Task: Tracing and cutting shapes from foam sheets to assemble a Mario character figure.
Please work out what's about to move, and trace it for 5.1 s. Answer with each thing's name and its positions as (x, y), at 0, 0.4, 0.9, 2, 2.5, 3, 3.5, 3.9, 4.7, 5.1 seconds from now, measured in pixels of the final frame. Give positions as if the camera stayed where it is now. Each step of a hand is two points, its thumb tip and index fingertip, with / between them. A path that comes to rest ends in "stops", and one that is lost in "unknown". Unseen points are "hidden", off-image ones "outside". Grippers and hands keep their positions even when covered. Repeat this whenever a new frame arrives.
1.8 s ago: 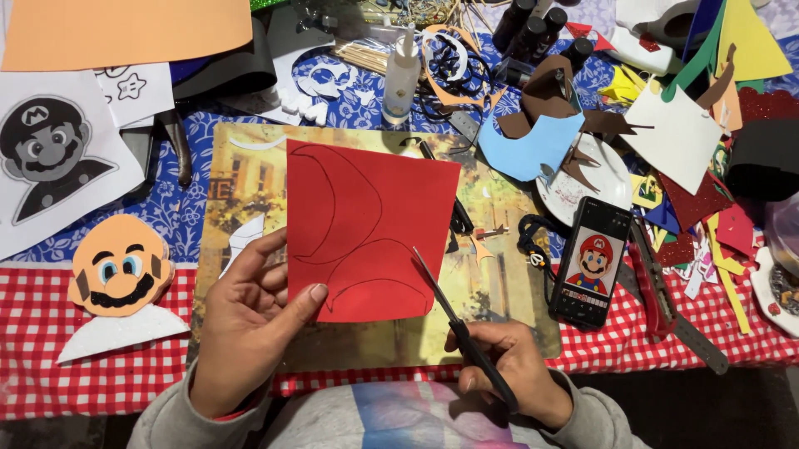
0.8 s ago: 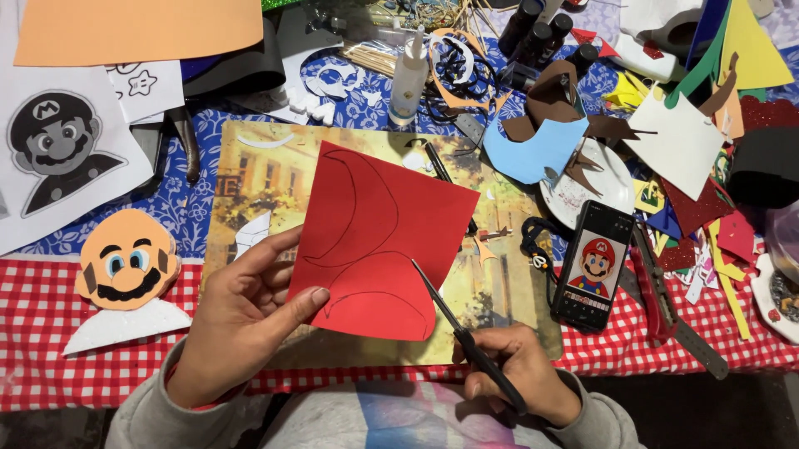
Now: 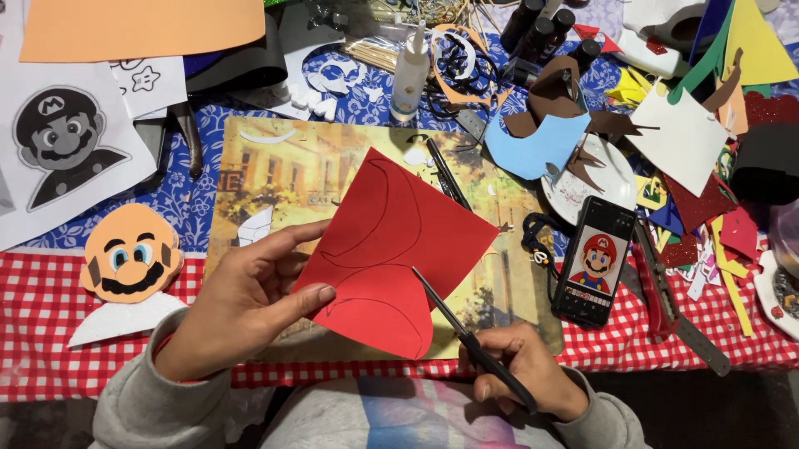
red glitter foam sheet: (395, 252) (391, 262) (402, 254) (416, 243) (425, 256) (434, 268) (434, 277) (432, 281) (432, 287) (439, 290)
left hand: (328, 295)/(340, 226) (321, 297)/(340, 235) (327, 270)/(336, 198) (394, 285)/(406, 284) (400, 293)/(407, 299) (403, 307)/(412, 301) (402, 315)/(410, 313) (405, 321)/(418, 314) (411, 316)/(421, 306) (413, 302)/(427, 300)
right hand: (478, 393)/(471, 372) (479, 401)/(474, 379) (474, 396)/(473, 375) (474, 390)/(470, 368) (480, 392)/(470, 367) (483, 397)/(470, 363) (488, 397)/(476, 371) (489, 400)/(483, 375) (483, 400)/(479, 376) (501, 402)/(476, 377)

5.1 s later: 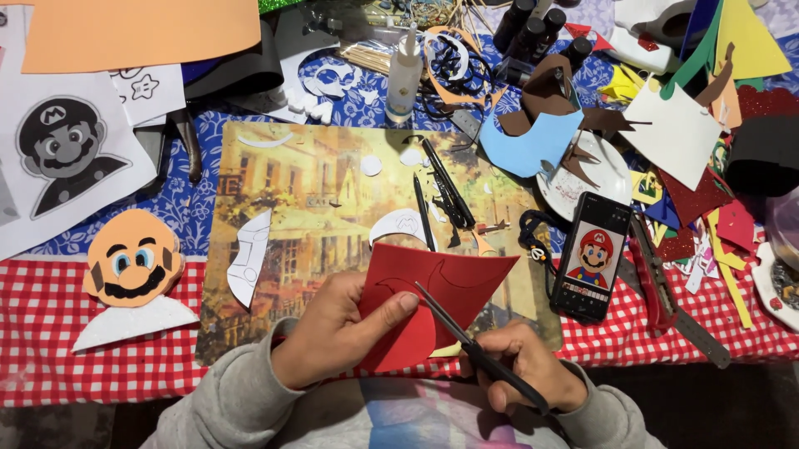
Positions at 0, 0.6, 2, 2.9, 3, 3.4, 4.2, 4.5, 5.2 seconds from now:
black-handled scissors: (473, 349) (473, 348) (474, 347) (470, 342) (469, 341) (472, 341) (476, 315) (477, 306) (527, 348)
red glitter foam sheet: (436, 289) (429, 288) (434, 278) (440, 291) (438, 293) (433, 297) (464, 266) (460, 270) (453, 277)
red foam crescent hat piece: hidden hidden hidden hidden hidden hidden (393, 297) (404, 266) (358, 244)
left hand: (409, 302)/(424, 300) (409, 309)/(418, 318) (406, 293)/(408, 298) (416, 309)/(418, 326) (416, 311)/(424, 319) (413, 316)/(412, 326) (386, 279)/(411, 262) (398, 290)/(373, 242) (369, 267)/(364, 210)
right hand: (499, 401)/(476, 377) (484, 405)/(478, 374) (485, 399)/(471, 371) (492, 395)/(467, 364) (491, 398)/(468, 363) (481, 399)/(476, 366) (470, 370)/(467, 349) (462, 353)/(459, 334) (581, 401)/(507, 365)

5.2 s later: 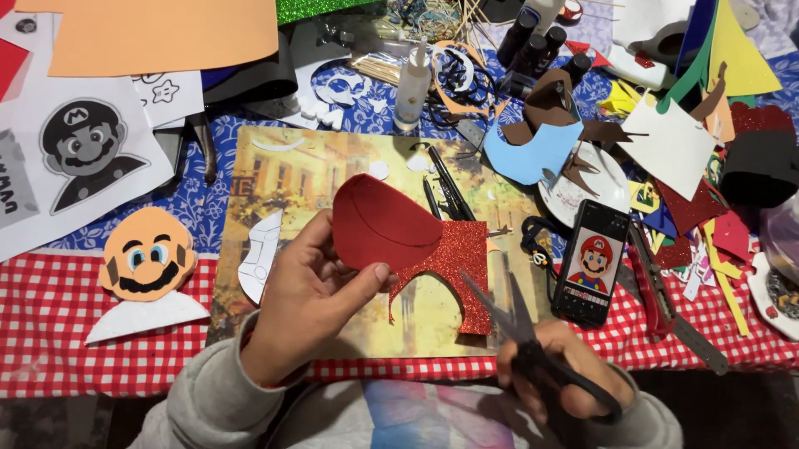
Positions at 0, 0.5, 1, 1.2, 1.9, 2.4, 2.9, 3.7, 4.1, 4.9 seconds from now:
black-handled scissors: (528, 347) (484, 341) (473, 330) (473, 328) (467, 322) (465, 320) (465, 316) stops
red foam crescent hat piece: (368, 242) (396, 245) (414, 237) (417, 236) (420, 230) (432, 223) (437, 223) (437, 224) (436, 225) (428, 229)
left hand: (378, 264)/(374, 211) (387, 270)/(388, 243) (404, 257)/(395, 215) (404, 261)/(393, 212) (409, 259)/(404, 222) (416, 265)/(403, 238) (419, 264)/(394, 240) (423, 271)/(401, 243) (429, 274)/(416, 259) (428, 276)/(417, 266)
right hand: (580, 396)/(508, 364) (495, 399)/(477, 356) (494, 378)/(462, 348) (492, 376)/(466, 352) (480, 374)/(460, 346) (475, 372)/(458, 341) (480, 365)/(457, 339) (480, 366)/(455, 343) (482, 365)/(449, 341) (470, 363)/(447, 341)

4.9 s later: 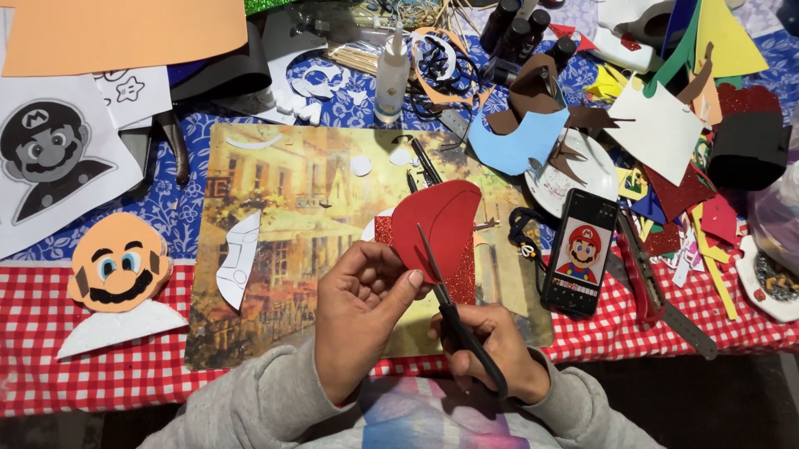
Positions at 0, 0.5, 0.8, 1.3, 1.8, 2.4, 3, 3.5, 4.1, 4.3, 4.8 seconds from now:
red foam crescent hat piece: (412, 227) (398, 239) (398, 248) (397, 248) (400, 255) (403, 268) (411, 277) (413, 280) (416, 292) (419, 296) (424, 302)
left hand: (413, 276)/(402, 266) (398, 259)/(392, 248) (403, 267)/(398, 258) (403, 266)/(398, 260) (405, 272)/(401, 261) (397, 262)/(394, 254) (401, 270)/(397, 265) (404, 275)/(399, 270) (399, 266)/(396, 258) (403, 268)/(401, 263) (403, 271)/(399, 266)

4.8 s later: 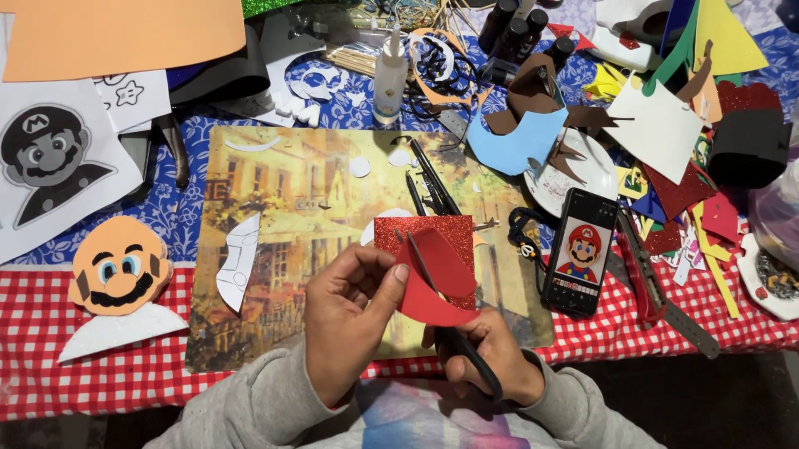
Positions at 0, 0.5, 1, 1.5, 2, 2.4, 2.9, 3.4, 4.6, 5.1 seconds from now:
red foam crescent hat piece: (423, 303) (432, 308) (436, 310) (436, 319) (443, 322) (444, 321) (451, 320) (452, 327) (464, 323) (471, 332)
left hand: (402, 272)/(397, 267) (407, 277)/(403, 272) (411, 281)/(407, 278) (401, 270)/(402, 269) (406, 276)/(408, 272) (406, 276)/(408, 272) (407, 277)/(409, 276) (409, 276)/(409, 276) (411, 280)/(411, 280) (419, 286)/(418, 289)
right hand: (453, 367)/(432, 349) (456, 365)/(432, 344) (448, 361)/(431, 332) (456, 369)/(429, 339) (462, 367)/(430, 345) (455, 366)/(436, 345) (450, 363)/(429, 342) (457, 368)/(434, 346) (447, 360)/(427, 329) (460, 363)/(422, 340)

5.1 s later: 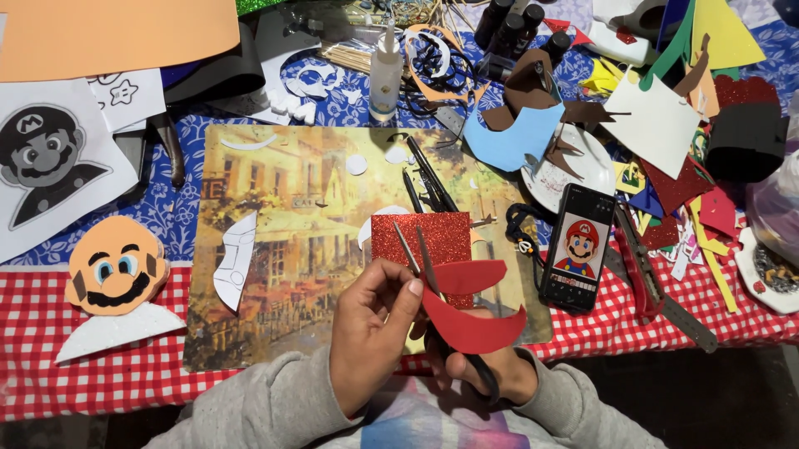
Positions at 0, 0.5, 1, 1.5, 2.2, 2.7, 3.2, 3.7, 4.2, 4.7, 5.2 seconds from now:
black-handled scissors: (441, 329) (440, 329) (437, 328) (433, 320) (433, 323) (433, 321) (434, 325) (509, 254) (466, 226) (447, 201) (447, 201)
red foam crescent hat piece: (471, 332) (470, 331) (471, 332) (470, 320) (464, 328) (471, 319) (470, 323) (388, 258) (399, 268) (403, 258) (404, 243)
left hand: (418, 286)/(417, 289) (417, 286)/(416, 289) (420, 289)/(418, 292) (417, 286)/(415, 294) (414, 283)/(411, 282) (414, 281)/(415, 285) (414, 280)/(414, 283) (384, 266)/(379, 262) (346, 287)/(366, 272) (342, 304)/(363, 292) (186, 290)/(53, 267)
right hand: (459, 363)/(422, 340) (447, 361)/(421, 334) (457, 369)/(419, 341) (431, 363)/(412, 334) (441, 368)/(419, 337) (447, 367)/(425, 353) (439, 365)/(418, 338) (480, 292)/(478, 266) (474, 271)/(496, 225) (423, 269)/(418, 247) (425, 252)/(422, 234)

